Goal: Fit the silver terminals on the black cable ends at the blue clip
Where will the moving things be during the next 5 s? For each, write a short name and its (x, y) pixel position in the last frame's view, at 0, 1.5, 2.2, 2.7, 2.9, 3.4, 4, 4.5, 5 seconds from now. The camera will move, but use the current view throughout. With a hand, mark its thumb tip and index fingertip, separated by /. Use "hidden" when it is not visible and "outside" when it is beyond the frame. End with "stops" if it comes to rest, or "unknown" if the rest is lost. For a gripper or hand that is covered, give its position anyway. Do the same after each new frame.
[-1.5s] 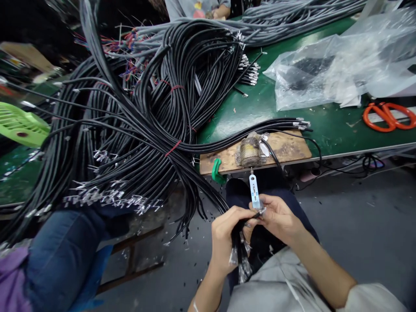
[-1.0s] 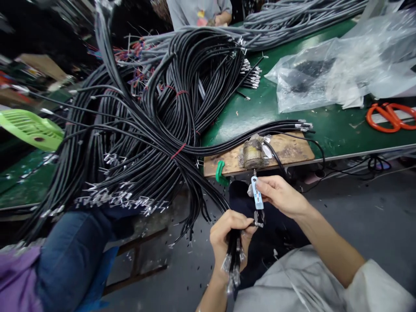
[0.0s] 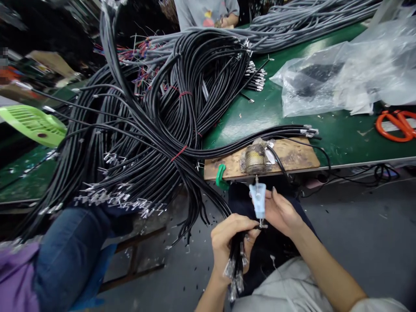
bunch of black cables with silver ends: (237, 244) (245, 243) (240, 250) (233, 253) (232, 247) (234, 259) (235, 249) (239, 239) (249, 238)
left hand: (257, 229)/(260, 229) (257, 227)/(261, 230) (267, 242)/(264, 242) (259, 237)/(256, 239) (253, 231)/(252, 234) (256, 242)/(253, 252) (258, 235)/(256, 242) (257, 225)/(259, 230) (258, 230)/(260, 231)
right hand: (269, 189)/(255, 198) (266, 219)/(263, 224) (267, 230)/(264, 233) (262, 191)/(250, 206) (263, 190)/(248, 207) (254, 251)/(257, 258) (263, 187)/(254, 201) (270, 181)/(254, 200) (263, 245)/(254, 242)

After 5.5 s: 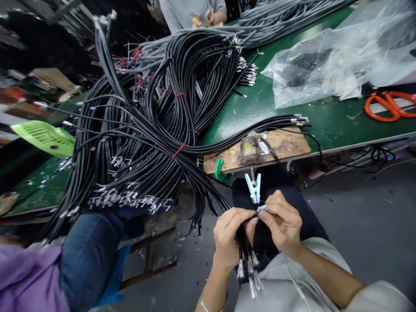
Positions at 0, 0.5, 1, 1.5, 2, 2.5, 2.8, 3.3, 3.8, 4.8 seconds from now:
bunch of black cables with silver ends: (242, 234) (242, 236) (245, 235) (242, 233) (244, 229) (243, 229) (238, 233) (236, 232) (239, 224) (241, 230)
left hand: (253, 219)/(256, 216) (251, 216)/(254, 224) (254, 213)/(254, 227) (253, 215)/(253, 225) (256, 213)/(257, 220) (254, 212)/(258, 218) (261, 223)/(259, 233) (261, 222)/(256, 224) (257, 210)/(255, 215) (255, 213)/(256, 223)
right hand: (261, 212)/(261, 221) (266, 207)/(259, 212) (266, 204)/(265, 209) (257, 207)/(259, 212) (267, 206)/(268, 203) (265, 205)/(257, 204) (268, 223)/(267, 237) (260, 175)/(250, 190) (266, 172)/(253, 192) (264, 212)/(262, 212)

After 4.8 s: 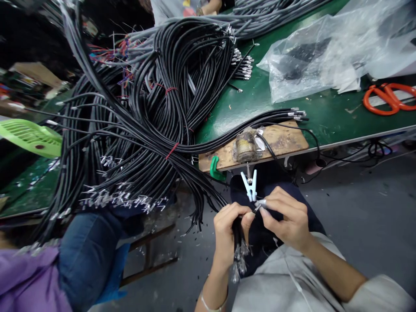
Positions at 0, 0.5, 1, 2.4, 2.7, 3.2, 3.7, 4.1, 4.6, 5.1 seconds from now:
bunch of black cables with silver ends: (237, 228) (244, 227) (241, 228) (242, 232) (231, 238) (225, 233) (242, 231) (235, 230) (239, 231) (244, 224)
left hand: (252, 211)/(253, 220) (256, 211)/(255, 218) (252, 209)/(254, 217) (256, 213)/(264, 215) (255, 238)/(250, 224) (240, 220)/(244, 218) (250, 217)/(255, 215) (246, 215)/(251, 214) (251, 214)/(254, 216) (252, 210)/(254, 211)
right hand: (261, 209)/(259, 210) (265, 202)/(265, 211) (259, 207)/(254, 203) (262, 173)/(251, 185) (263, 192)/(257, 194) (255, 200)/(251, 202) (255, 204)/(258, 219) (256, 205)/(251, 216) (254, 201)/(258, 206) (260, 216)/(260, 216)

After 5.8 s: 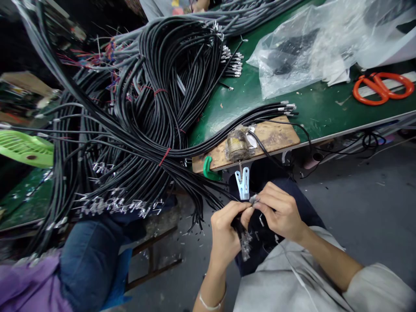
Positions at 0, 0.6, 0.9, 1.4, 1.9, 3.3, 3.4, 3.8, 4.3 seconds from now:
bunch of black cables with silver ends: (239, 224) (231, 229) (225, 222) (227, 222) (236, 220) (235, 226) (237, 224) (235, 223) (226, 231)
left hand: (250, 210)/(254, 211) (257, 218)/(249, 223) (245, 210)/(239, 215) (247, 211)/(244, 214) (254, 212)/(253, 214) (249, 208)/(249, 220) (251, 208)/(249, 219) (249, 206)/(250, 215) (251, 227)/(252, 231)
right hand: (256, 202)/(253, 208) (248, 184)/(256, 195) (241, 172)/(237, 185) (260, 170)/(248, 183) (255, 217)/(252, 219) (255, 204)/(257, 208) (255, 203)/(257, 207) (261, 198)/(256, 203) (260, 215)/(259, 232)

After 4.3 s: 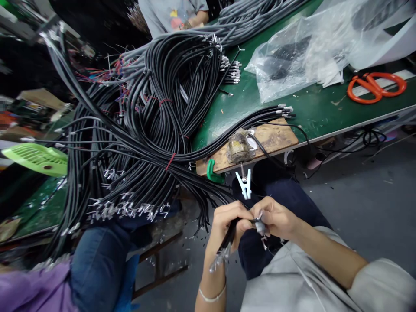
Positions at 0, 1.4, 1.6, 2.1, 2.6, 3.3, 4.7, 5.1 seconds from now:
bunch of black cables with silver ends: (231, 231) (227, 222) (240, 216) (239, 225) (242, 223) (240, 218) (231, 217) (230, 225)
left hand: (254, 226)/(256, 230) (248, 211)/(251, 220) (256, 213)/(254, 213) (253, 214)/(257, 214) (255, 209)/(258, 209) (250, 202)/(254, 216) (250, 203)/(250, 209) (250, 212)/(250, 216)
right hand: (262, 213)/(263, 232) (256, 209)/(259, 211) (252, 220)/(249, 218) (255, 205)/(258, 212) (256, 200)/(258, 203) (261, 194)/(253, 191) (249, 173)/(238, 185) (262, 172)/(254, 179)

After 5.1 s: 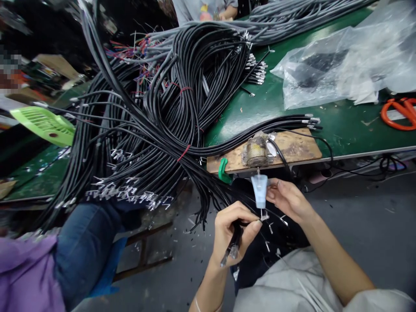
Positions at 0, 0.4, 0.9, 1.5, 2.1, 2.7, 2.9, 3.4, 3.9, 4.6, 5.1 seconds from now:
bunch of black cables with silver ends: (237, 232) (251, 223) (246, 229) (245, 232) (242, 231) (243, 221) (241, 222) (250, 227) (249, 226) (249, 233) (247, 227)
left hand: (260, 222)/(260, 226) (264, 224)/(264, 223) (259, 218)/(260, 224) (259, 220)/(258, 236) (264, 223)/(257, 231) (261, 214)/(261, 218) (263, 214)/(262, 219) (262, 219)/(264, 222) (265, 219)/(265, 222) (273, 229)/(261, 241) (268, 222)/(261, 229)
right hand: (277, 182)/(265, 187) (267, 222)/(264, 224) (267, 207)/(263, 218) (261, 216)/(263, 219) (267, 211)/(268, 212) (264, 176)/(253, 191) (267, 173)/(251, 189) (265, 240)/(264, 232) (271, 209)/(266, 212) (270, 211)/(269, 219) (265, 210)/(271, 212)

